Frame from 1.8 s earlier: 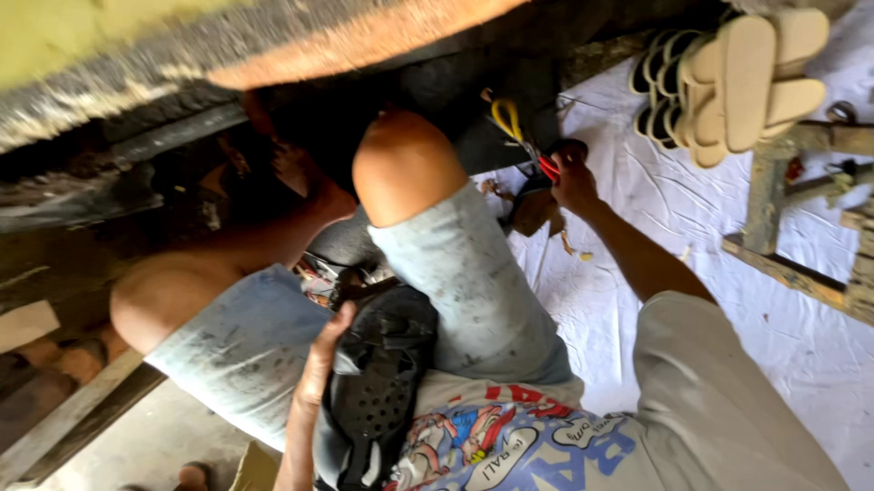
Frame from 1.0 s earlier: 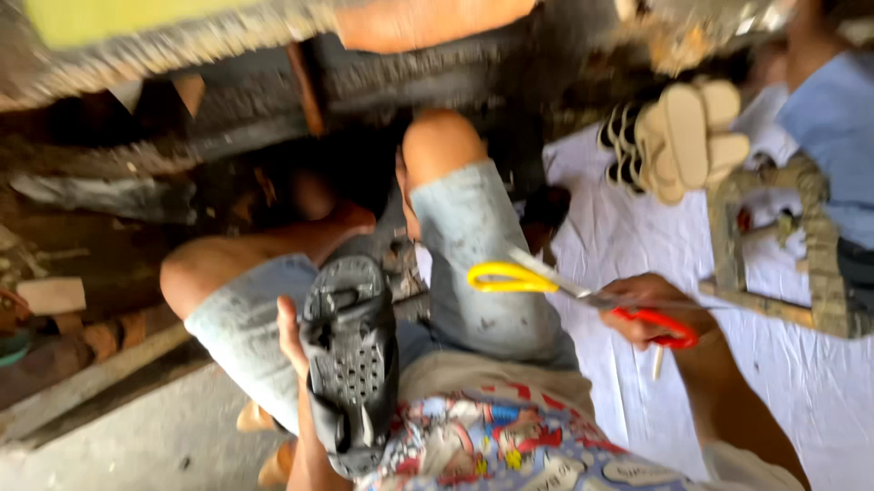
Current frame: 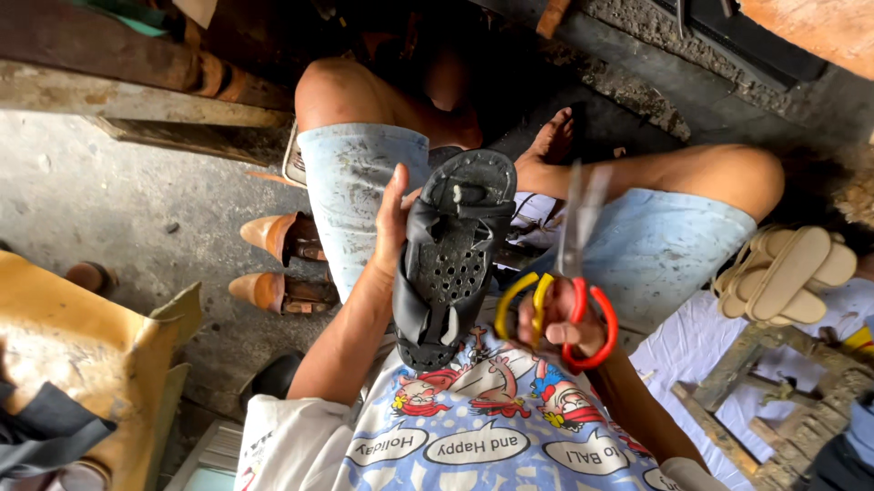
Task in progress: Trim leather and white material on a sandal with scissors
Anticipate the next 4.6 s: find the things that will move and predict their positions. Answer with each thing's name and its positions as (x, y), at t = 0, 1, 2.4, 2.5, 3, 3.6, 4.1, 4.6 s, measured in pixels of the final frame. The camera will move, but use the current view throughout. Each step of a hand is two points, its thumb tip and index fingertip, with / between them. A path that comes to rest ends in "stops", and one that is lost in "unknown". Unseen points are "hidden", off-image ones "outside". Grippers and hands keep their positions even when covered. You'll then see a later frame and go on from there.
scissors with red and yellow handles: (568, 265) (585, 345) (578, 339) (581, 339) (582, 307) (583, 301) (590, 297) (591, 293)
black leather sandal: (453, 259) (502, 290) (519, 293) (521, 294) (504, 277) (504, 279) (502, 277) (497, 275)
left hand: (401, 171)/(470, 182) (460, 243)/(521, 234) (479, 262)/(527, 246) (481, 264)/(528, 246) (484, 219)/(526, 209) (494, 204)/(518, 193) (500, 215)/(526, 211) (487, 204)/(509, 226)
right hand: (555, 339)/(538, 304) (660, 366)/(567, 377) (640, 356)/(557, 372) (644, 357)/(564, 376) (561, 350)/(590, 280) (565, 331)/(592, 269) (569, 337)/(596, 269) (576, 319)/(615, 281)

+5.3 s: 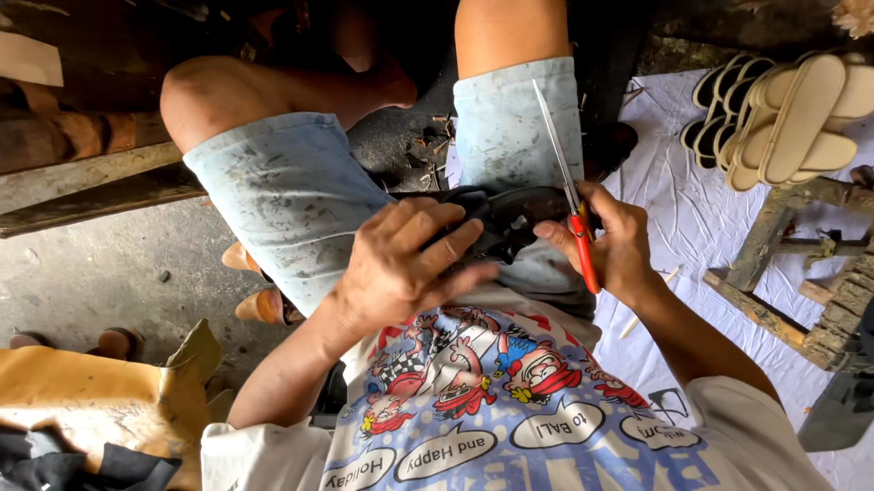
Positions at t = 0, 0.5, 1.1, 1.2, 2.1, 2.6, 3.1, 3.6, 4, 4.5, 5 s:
scissors with red and yellow handles: (575, 209) (573, 245) (604, 277) (613, 283) (593, 268) (603, 269) (593, 260) (589, 263) (601, 263) (602, 255) (598, 254)
black leather sandal: (478, 229) (480, 245) (459, 251) (459, 250) (423, 246) (418, 245) (411, 240) stops
left hand: (495, 288)/(478, 234) (474, 221)/(475, 224) (475, 198)/(477, 202) (479, 200)/(480, 198) (453, 261)/(459, 261) (447, 261)/(460, 263) (447, 258)/(457, 264) (454, 279)/(465, 282) (454, 278)/(467, 280) (454, 305)/(472, 296) (418, 321)/(408, 319)
right hand: (544, 230)/(568, 192) (541, 252)/(565, 223) (585, 307)/(594, 254) (630, 316)/(600, 295) (635, 270)/(594, 304) (637, 282)/(607, 299) (625, 258)/(620, 299) (626, 275)/(609, 297) (618, 312)/(651, 283) (631, 305)/(653, 266) (617, 302)/(625, 262)

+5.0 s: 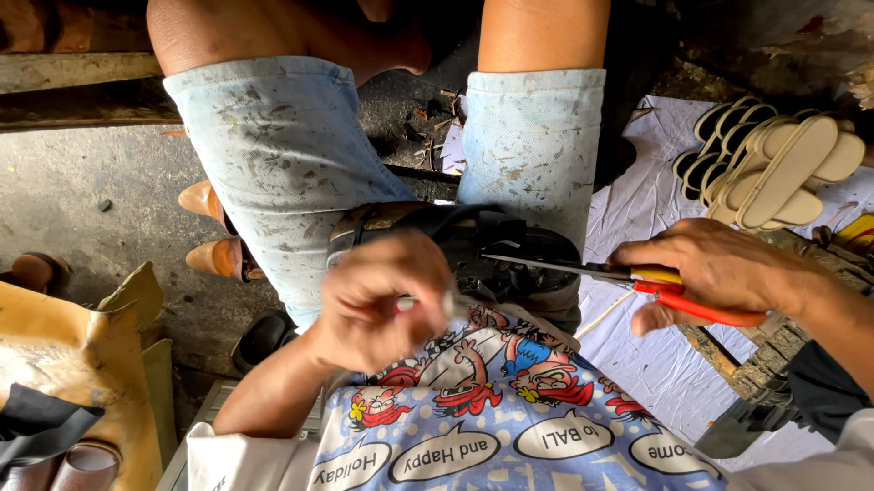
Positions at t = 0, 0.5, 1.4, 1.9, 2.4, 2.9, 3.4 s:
scissors with red and yellow handles: (615, 274) (596, 245) (582, 250) (597, 285) (602, 297) (600, 289) (606, 296)
black leather sandal: (457, 248) (471, 254) (492, 256) (467, 264) stops
left hand: (456, 333)/(444, 328) (509, 254)/(515, 246) (509, 240)/(506, 234) (503, 235)/(503, 224) (510, 232)/(506, 230) (506, 233)/(505, 232) (506, 243)/(502, 238)
right hand: (626, 327)/(638, 287) (557, 271)/(577, 248) (544, 280)/(570, 250) (576, 299)/(583, 268) (649, 313)/(589, 333) (644, 291)/(598, 325) (635, 336)/(598, 321)

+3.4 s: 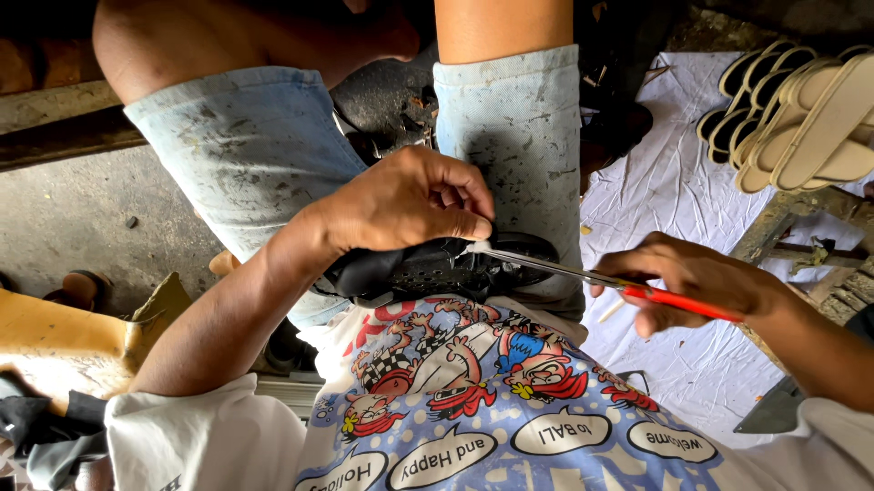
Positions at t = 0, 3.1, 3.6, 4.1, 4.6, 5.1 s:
scissors with red and yellow handles: (608, 282) (568, 202) (590, 182) (639, 90) (536, 302) (539, 308)
black leather sandal: (434, 267) (435, 232) (432, 238) (438, 224) (407, 163) (388, 157)
right hand: (637, 327)/(603, 308) (537, 216)/(565, 190) (546, 202)/(576, 176) (577, 120)/(623, 69) (601, 320)/(532, 331) (594, 320)/(532, 343)

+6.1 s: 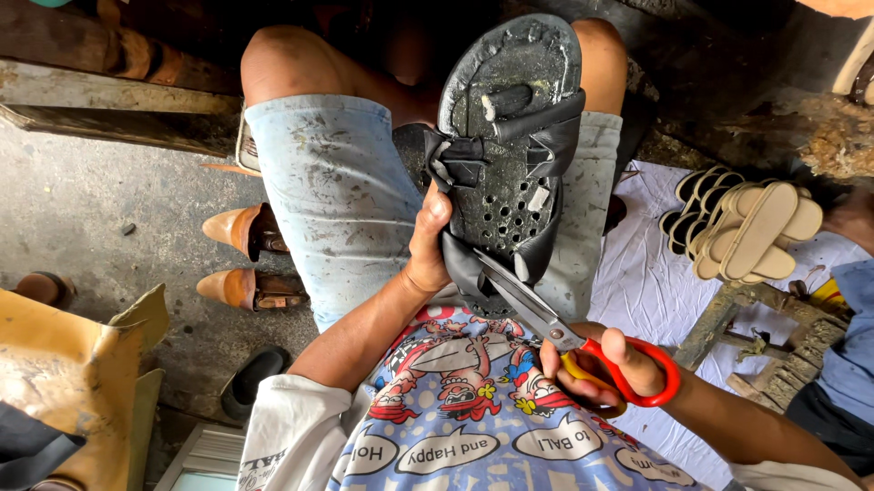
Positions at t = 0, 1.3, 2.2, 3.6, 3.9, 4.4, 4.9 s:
scissors with red and yellow handles: (557, 334) (567, 315) (684, 253) (645, 246) (708, 224) (657, 208) (625, 224)
black leather sandal: (505, 169) (497, 179) (546, 205) (541, 221) (565, 225) (534, 232) (462, 216)
left hand: (440, 199)/(472, 147) (467, 176)/(472, 154) (500, 186)/(514, 182) outside (555, 38)/(529, 28) (527, 171)/(541, 223) (425, 273)/(452, 242)
right hand: (614, 337)/(552, 374) (560, 352)/(576, 296) (621, 282)/(643, 227) (600, 247)/(648, 232) (648, 229)/(681, 214) (612, 214)/(649, 193) (577, 242)/(592, 207)

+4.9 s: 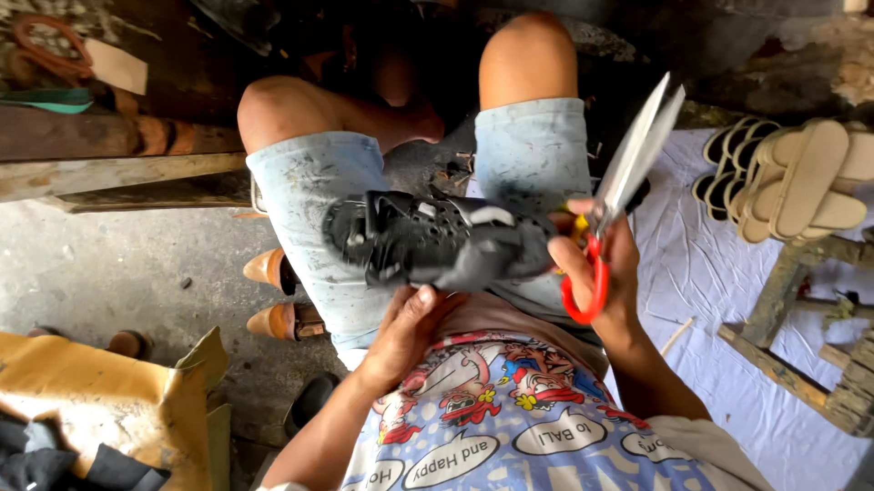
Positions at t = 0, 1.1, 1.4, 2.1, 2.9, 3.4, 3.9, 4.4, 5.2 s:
scissors with red and yellow handles: (601, 221) (588, 257) (562, 260) (546, 248) (551, 256) (550, 251) (499, 261) (592, 241) (620, 287)
black leather sandal: (440, 240) (464, 269) (456, 258) (447, 259) (446, 257) (445, 253) (429, 244) (430, 248) (438, 247)
left hand: (408, 300)/(438, 264) (492, 321)/(452, 263) (499, 289)/(506, 268) (483, 300)/(493, 295) (507, 265)/(509, 265) (488, 295)/(478, 260) (476, 282)/(476, 273) (485, 270)/(478, 251) (486, 260)/(488, 262)
right hand: (554, 247)/(568, 208) (543, 299)/(567, 237) (533, 297)/(560, 246) (518, 279)/(545, 237) (527, 285)/(554, 243) (525, 280)/(552, 239) (507, 278)/(505, 230) (568, 278)/(582, 222) (636, 341)/(629, 264)

